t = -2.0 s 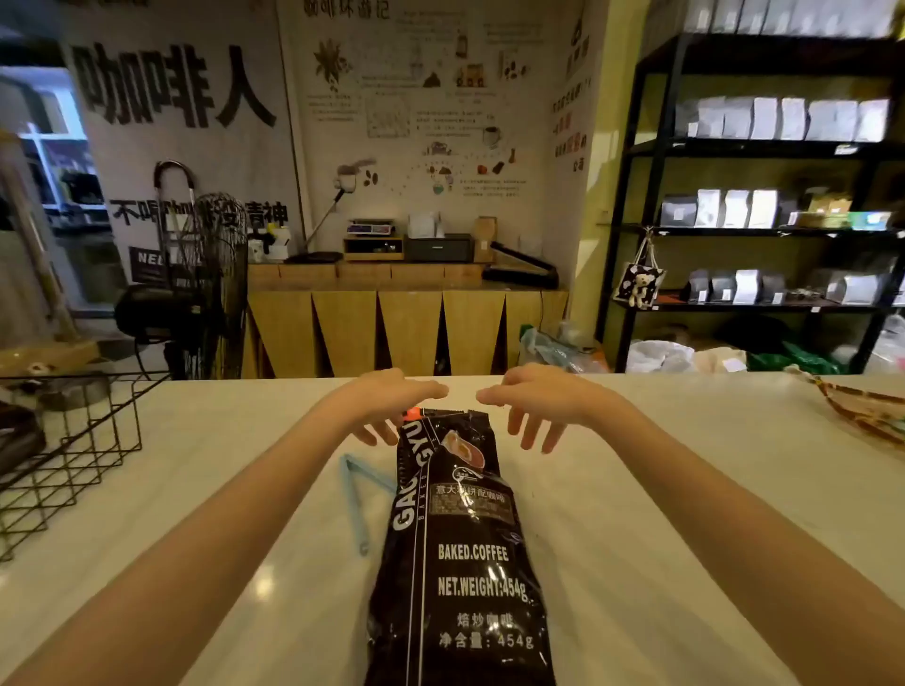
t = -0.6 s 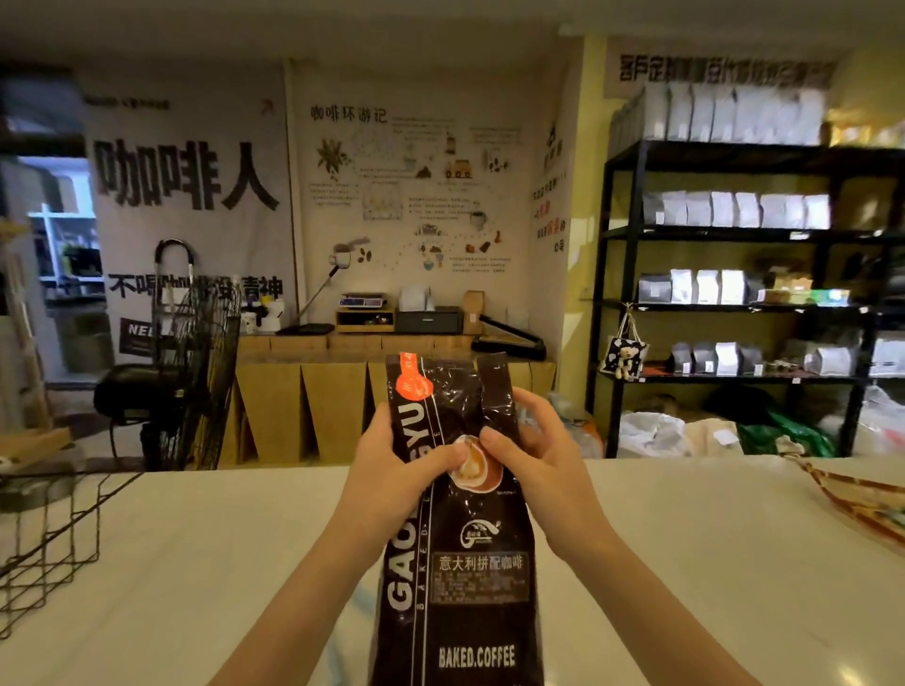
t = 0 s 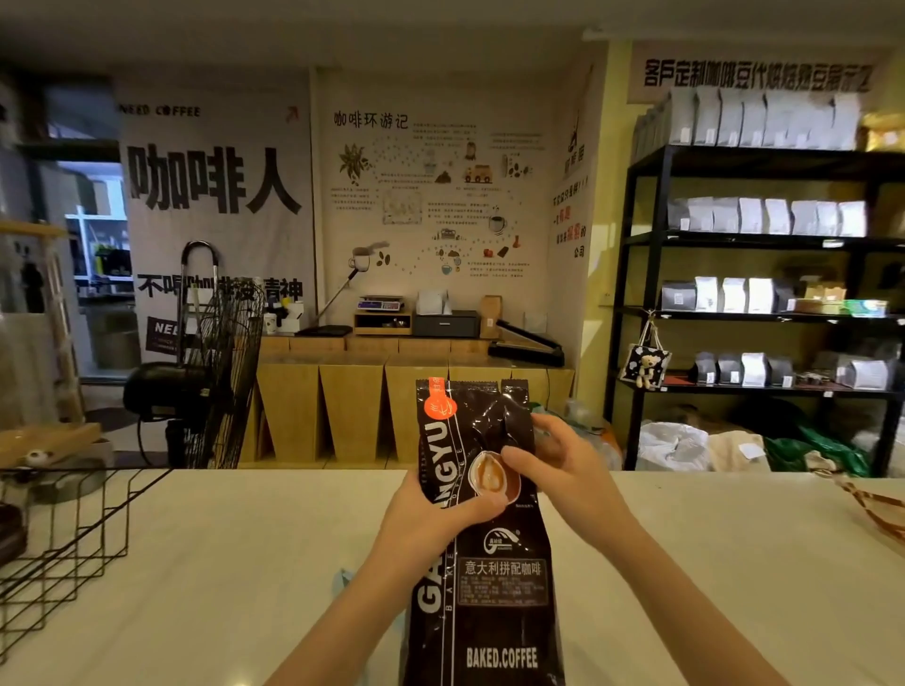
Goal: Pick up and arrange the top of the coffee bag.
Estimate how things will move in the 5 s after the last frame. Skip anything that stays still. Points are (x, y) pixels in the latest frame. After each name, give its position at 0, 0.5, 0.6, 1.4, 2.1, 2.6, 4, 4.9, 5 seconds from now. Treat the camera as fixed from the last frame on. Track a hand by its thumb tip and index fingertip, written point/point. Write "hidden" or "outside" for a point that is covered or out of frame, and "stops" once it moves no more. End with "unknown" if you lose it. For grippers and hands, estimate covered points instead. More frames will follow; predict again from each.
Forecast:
left hand: (509, 501)/(472, 456) (510, 500)/(463, 453) (511, 502)/(465, 455) (496, 490)/(481, 464) (477, 444)/(474, 442) (459, 435)/(474, 443) (556, 359)/(521, 375) (455, 418)/(471, 422) (456, 418)/(473, 421)
right hand: (502, 449)/(506, 415) (377, 452)/(420, 437) (375, 443)/(428, 440) (402, 379)/(438, 416) (502, 464)/(494, 455) (504, 454)/(491, 461) (511, 451)/(482, 476) (523, 420)/(514, 441) (524, 420)/(515, 438)

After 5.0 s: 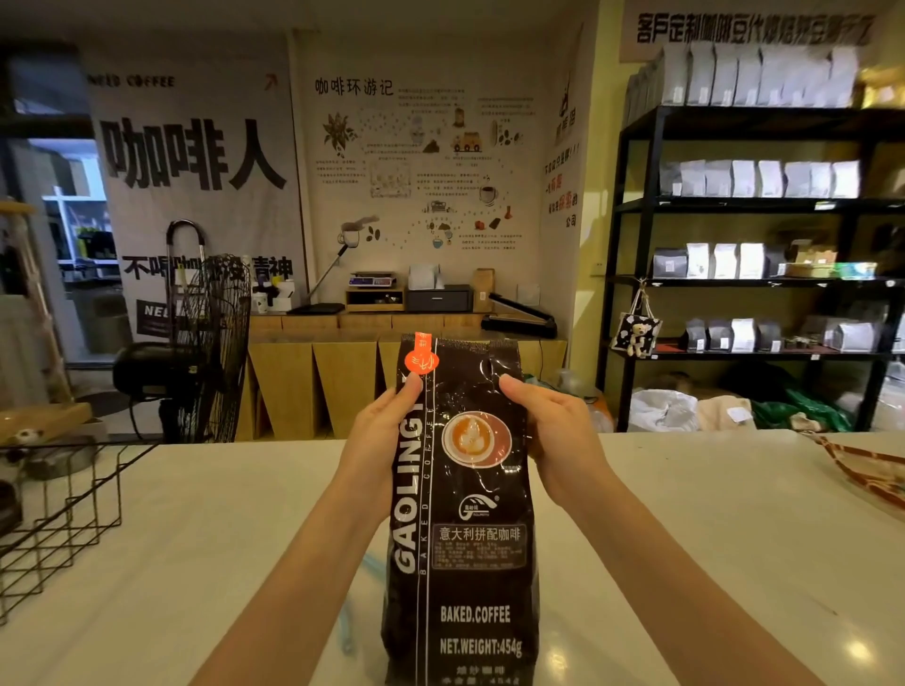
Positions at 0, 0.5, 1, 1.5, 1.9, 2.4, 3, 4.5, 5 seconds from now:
dark brown coffee bag: (461, 521) (466, 520) (465, 539) (465, 548) (467, 551) (470, 551) (472, 558) stops
left hand: (429, 379)/(448, 382) (435, 386)/(419, 328) (438, 415)/(440, 376) (436, 413)/(448, 406) (441, 415)/(451, 421) (439, 406)/(449, 425) (433, 397)/(446, 431) (427, 406)/(444, 406) (329, 558)/(357, 551)
right hand: (496, 380)/(487, 396) (504, 379)/(520, 324) (490, 412)/(488, 367) (492, 407)/(481, 402) (494, 409)/(484, 415) stops

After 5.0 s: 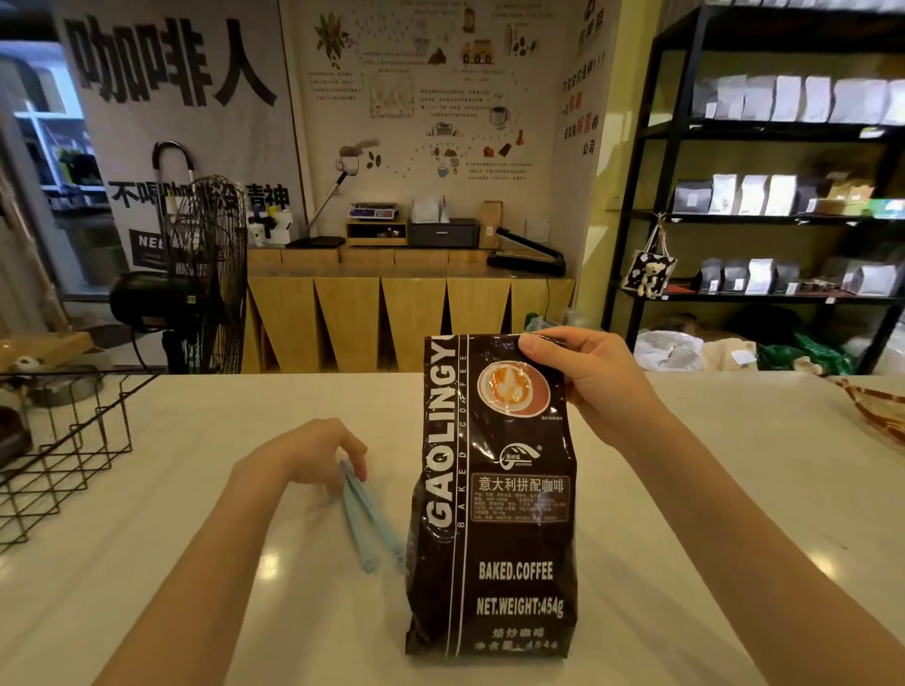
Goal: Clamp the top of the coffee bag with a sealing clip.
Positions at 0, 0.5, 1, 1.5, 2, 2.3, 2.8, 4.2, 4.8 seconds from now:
dark brown coffee bag: (493, 496) (495, 497) (494, 496) (494, 497) (500, 500) (507, 509) (521, 534) (503, 519) (487, 513)
light blue sealing clip: (365, 515) (372, 507) (404, 404) (405, 358) (508, 352) (522, 354) (552, 370) (526, 365) (514, 370)
left hand: (341, 486)/(369, 480) (353, 493)/(372, 479) (357, 419)/(361, 416) (369, 361)/(380, 356) (466, 363)/(462, 328) (480, 374)/(481, 343) (493, 385)/(499, 343) (472, 374)/(471, 361) (458, 375)/(459, 362)
right hand: (518, 340)/(512, 344) (518, 342)/(514, 345) (521, 342)/(514, 344) (524, 347)/(515, 343) (530, 342)/(522, 349) (536, 346)/(523, 352) (571, 355)/(546, 362) (562, 375)/(542, 368) (554, 374)/(529, 363)

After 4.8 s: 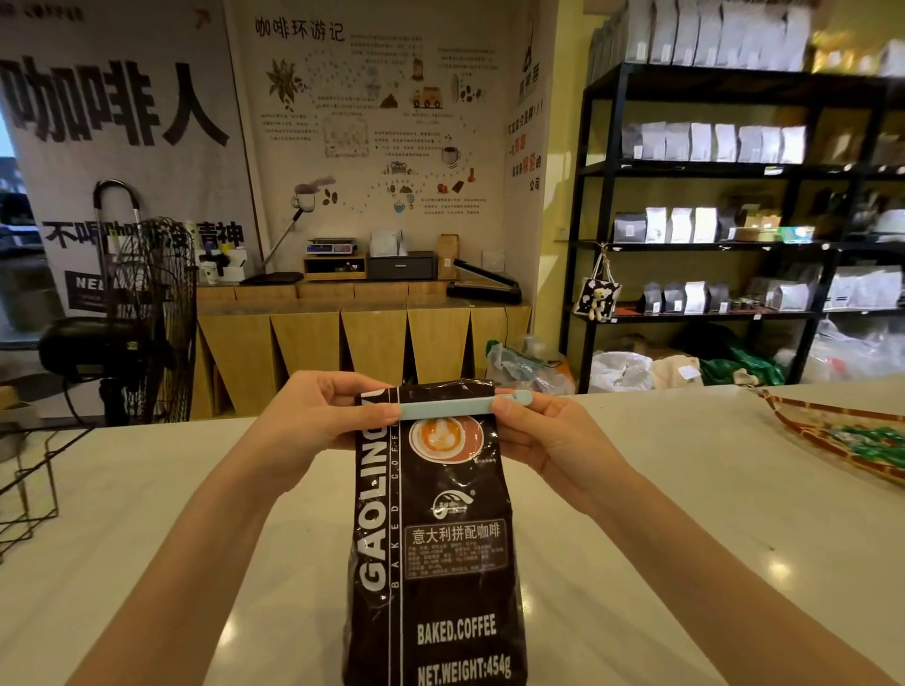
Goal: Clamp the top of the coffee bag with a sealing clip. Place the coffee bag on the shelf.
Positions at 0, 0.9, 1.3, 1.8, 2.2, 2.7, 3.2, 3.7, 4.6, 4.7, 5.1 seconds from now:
dark brown coffee bag: (436, 549) (432, 554) (433, 553) (435, 553) (435, 553) (419, 534) (282, 418) outside outside outside outside
light blue sealing clip: (447, 407) (477, 402) (486, 401) (474, 402) (433, 411) (408, 393) (286, 286) outside outside outside outside
left hand: (402, 413)/(404, 400) (495, 405)/(485, 394) (500, 404)/(494, 394) (493, 409)/(483, 381) (401, 494)/(377, 416) (404, 572)/(392, 490) (264, 402)/(251, 387) outside outside outside outside
right hand: (493, 406)/(472, 397) (497, 406)/(473, 400) (498, 402)/(481, 395) (492, 404)/(478, 396) (494, 403)/(480, 402) (456, 449)/(437, 440) (339, 397)/(331, 400) outside outside outside outside

